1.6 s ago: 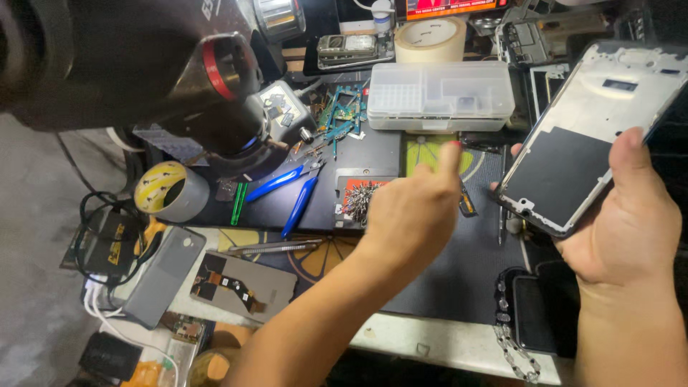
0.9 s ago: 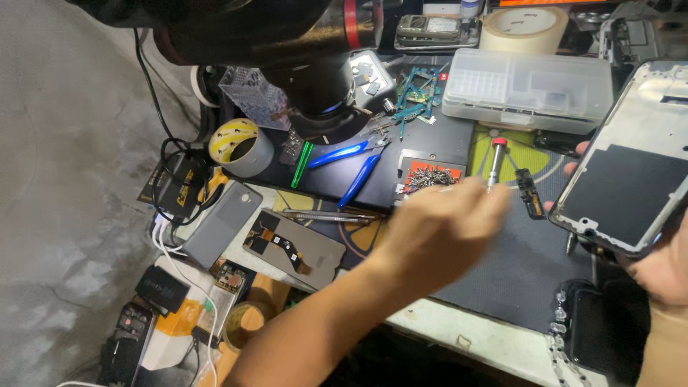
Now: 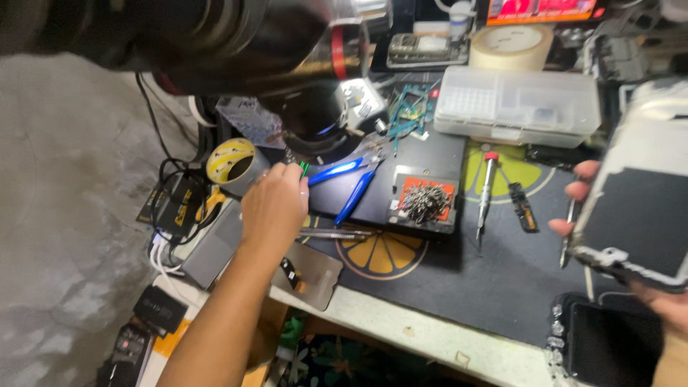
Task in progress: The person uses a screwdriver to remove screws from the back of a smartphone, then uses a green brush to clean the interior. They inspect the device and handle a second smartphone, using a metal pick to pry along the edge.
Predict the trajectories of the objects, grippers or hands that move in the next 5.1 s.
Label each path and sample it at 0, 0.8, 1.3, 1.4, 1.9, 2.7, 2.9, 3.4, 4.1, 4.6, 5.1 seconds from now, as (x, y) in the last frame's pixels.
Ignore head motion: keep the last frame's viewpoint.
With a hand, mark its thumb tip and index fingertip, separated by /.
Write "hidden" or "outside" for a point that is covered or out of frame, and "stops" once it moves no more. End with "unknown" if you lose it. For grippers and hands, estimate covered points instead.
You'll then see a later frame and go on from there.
blue smartphone with exposed metal frame: (639, 185) (626, 177) (482, 206) (470, 206) (473, 210) (521, 175) (530, 167) (618, 126) (627, 92) (585, 112) (553, 172)
green toothbrush: (303, 169) (253, 232) (386, 184) (443, 172) (423, 137) (449, 176) (431, 185) (414, 165) (468, 168) (452, 169) (383, 180)
left hand: (304, 178)/(295, 177) (239, 264)/(245, 241) (353, 238)/(360, 210) (393, 221)/(418, 189) (416, 191)/(435, 160) (406, 231)/(427, 190) (397, 237)/(413, 196) (382, 236)/(394, 192) (417, 233)/(437, 183) (398, 221)/(417, 180) (355, 230)/(362, 197)
right hand: (666, 178)/(608, 166) (684, 169)/(593, 154) (485, 205)/(507, 177) (467, 209)/(490, 178) (470, 217)/(487, 174) (507, 179)/(552, 134) (509, 174)/(560, 125) (584, 145)/outside (579, 134)/(679, 90) (561, 124)/(642, 70) (536, 179)/(583, 144)

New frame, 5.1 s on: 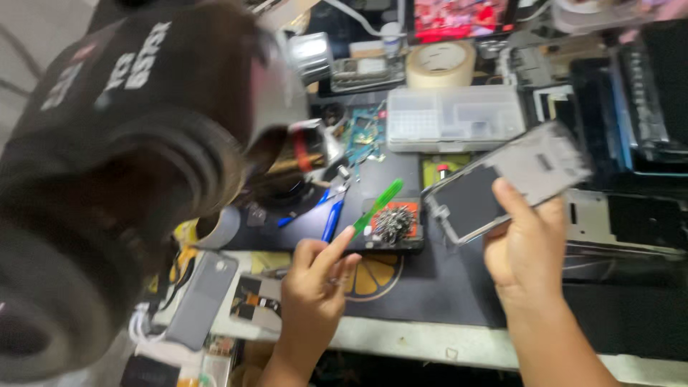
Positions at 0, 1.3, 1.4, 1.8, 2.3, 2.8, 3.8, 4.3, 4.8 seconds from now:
blue smartphone with exposed metal frame: (507, 181) (476, 167) (469, 158) (474, 151) (516, 151) (478, 159) (539, 146) (476, 198) (589, 173)
green toothbrush: (368, 217) (388, 224) (396, 218) (375, 198) (408, 231) (485, 197) (409, 201) (438, 174) (330, 234)
left hand: (346, 263)/(348, 232) (364, 250)/(371, 230) (367, 253)/(374, 240) (362, 252)/(373, 237) (376, 259)/(379, 237) (447, 240)/(454, 212) (380, 242)/(385, 219) (417, 224)/(422, 192) (318, 282)/(317, 253)
right hand: (495, 189)/(526, 154) (551, 160)/(464, 135) (544, 158)/(458, 134) (550, 144)/(454, 125) (610, 147)/(504, 116) (553, 168)/(456, 144) (630, 142)/(502, 114) (451, 212)/(447, 189) (559, 184)/(558, 147)

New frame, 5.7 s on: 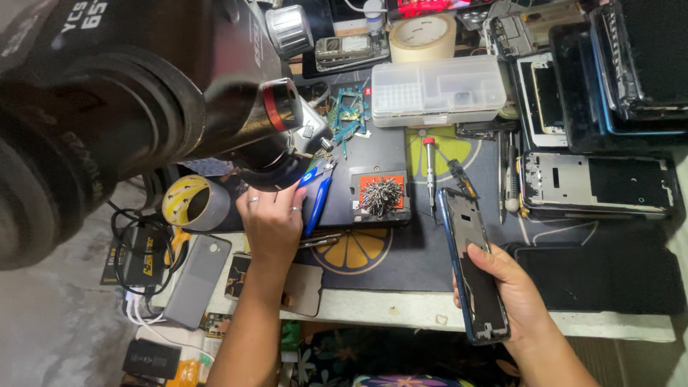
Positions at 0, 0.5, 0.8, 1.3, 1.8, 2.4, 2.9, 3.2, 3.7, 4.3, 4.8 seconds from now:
blue smartphone with exposed metal frame: (474, 264) (473, 212) (463, 206) (484, 208) (486, 211) (487, 212) (485, 215) (484, 213) (478, 213) (475, 195) (479, 195)
left hand: (302, 189)/(296, 180) (429, 180)/(433, 160) (441, 183)/(448, 164) (457, 217)/(459, 194) (464, 215)/(462, 191) (451, 204)/(455, 178) (447, 200)/(441, 173) (456, 201)/(455, 187) (450, 213)/(448, 202) (456, 220)/(450, 188) (462, 223)/(461, 193)
right hand: (475, 248)/(467, 257) (460, 225)/(467, 187) (460, 216)/(457, 186) (495, 211)/(492, 188) (499, 211)/(497, 193) (497, 209)/(514, 172) (480, 211)/(498, 170) (507, 194)/(512, 181) (509, 202)/(511, 202) (454, 228)/(486, 179) (458, 241)/(485, 193)

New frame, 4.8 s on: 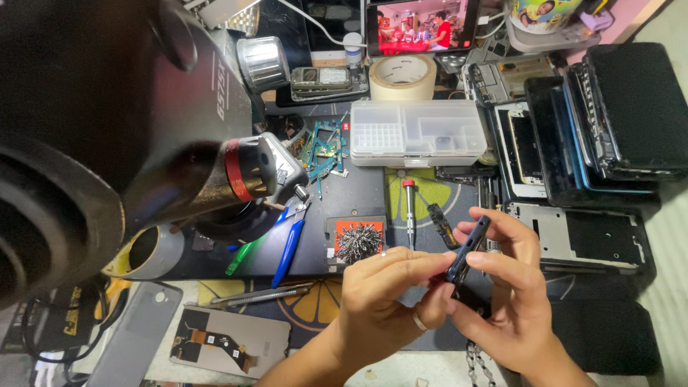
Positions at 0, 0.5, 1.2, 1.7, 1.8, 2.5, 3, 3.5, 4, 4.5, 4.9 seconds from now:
blue smartphone with exposed metal frame: (469, 256) (467, 255) (460, 258) (462, 256) (475, 276) (491, 290) (511, 260) (494, 226) (494, 228) (498, 234) (523, 237)
left hand: (451, 286)/(451, 256) (454, 284)/(451, 254) (444, 276)/(445, 257) (448, 277)/(433, 267) (456, 285)/(446, 269) (460, 294)/(459, 269) (483, 310)/(478, 272) (476, 277)/(474, 236) (477, 269)/(474, 237) (491, 290)/(478, 239) (469, 290)/(473, 259)
right hand: (443, 300)/(475, 255) (443, 297)/(472, 257) (437, 295)/(462, 257) (439, 292)/(462, 253) (462, 292)/(490, 233) (473, 297)/(485, 276) (558, 224)/(551, 219) (522, 219)/(536, 190) (520, 213)/(525, 190) (525, 239)/(551, 206) (502, 281)/(590, 211)

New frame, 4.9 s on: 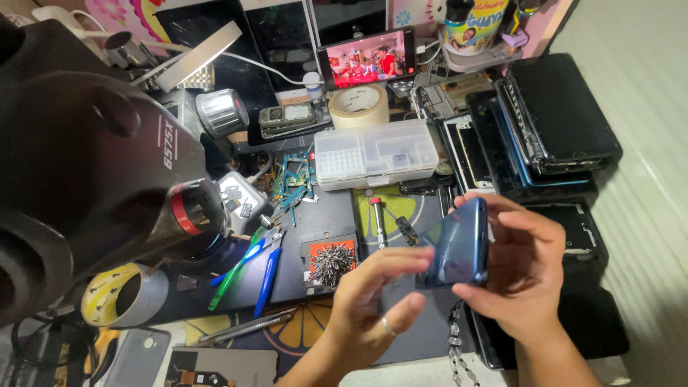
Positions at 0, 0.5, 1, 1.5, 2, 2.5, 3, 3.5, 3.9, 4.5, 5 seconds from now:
blue smartphone with exposed metal frame: (459, 245) (437, 273) (431, 261) (385, 213) (450, 210) (446, 208) (444, 207) (449, 201) (451, 204) (442, 203) (405, 184)
left hand: (420, 300)/(421, 270) (424, 313)/(410, 290) (415, 299)/(410, 269) (353, 270)/(354, 249) (414, 287)/(406, 263) (404, 277)/(402, 250) (399, 281)/(399, 262) (401, 281)/(407, 251) (403, 287)/(410, 254) (398, 279)/(395, 248) (392, 267)/(388, 230)
right hand: (449, 287)/(504, 216) (428, 311)/(479, 241) (421, 309)/(449, 256) (449, 248)/(467, 232) (451, 210)/(479, 161) (448, 213)/(479, 165) (435, 228)/(474, 164) (437, 226)/(490, 151) (433, 238)/(491, 148) (410, 262)/(478, 159) (404, 273)/(418, 177)

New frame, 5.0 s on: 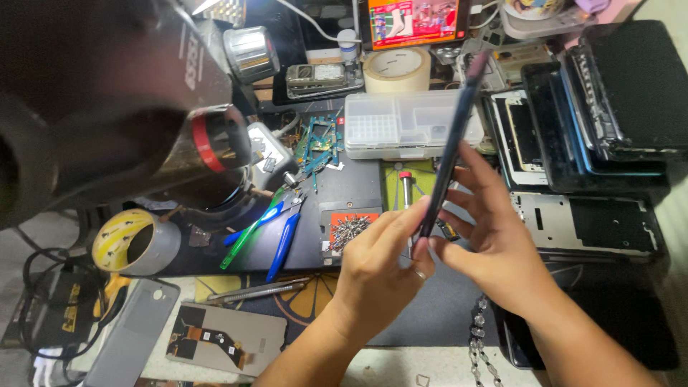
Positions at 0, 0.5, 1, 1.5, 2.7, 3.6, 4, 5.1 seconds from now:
blue smartphone with exposed metal frame: (451, 151) (483, 145) (512, 152) (484, 148) (460, 247) (423, 251) (422, 253) (437, 244)
left hand: (425, 241)/(428, 198) (432, 254)/(434, 204) (435, 251)/(442, 210) (444, 247)/(452, 221) (451, 310)/(433, 241) (429, 297)/(417, 242) (429, 295)/(421, 233) (454, 295)/(437, 215)
right hand: (436, 249)/(465, 145) (432, 250)/(479, 154) (426, 243)/(497, 171) (467, 230)/(461, 173) (448, 298)/(475, 185) (427, 296)/(426, 206) (427, 306)/(427, 209) (454, 283)/(445, 187)

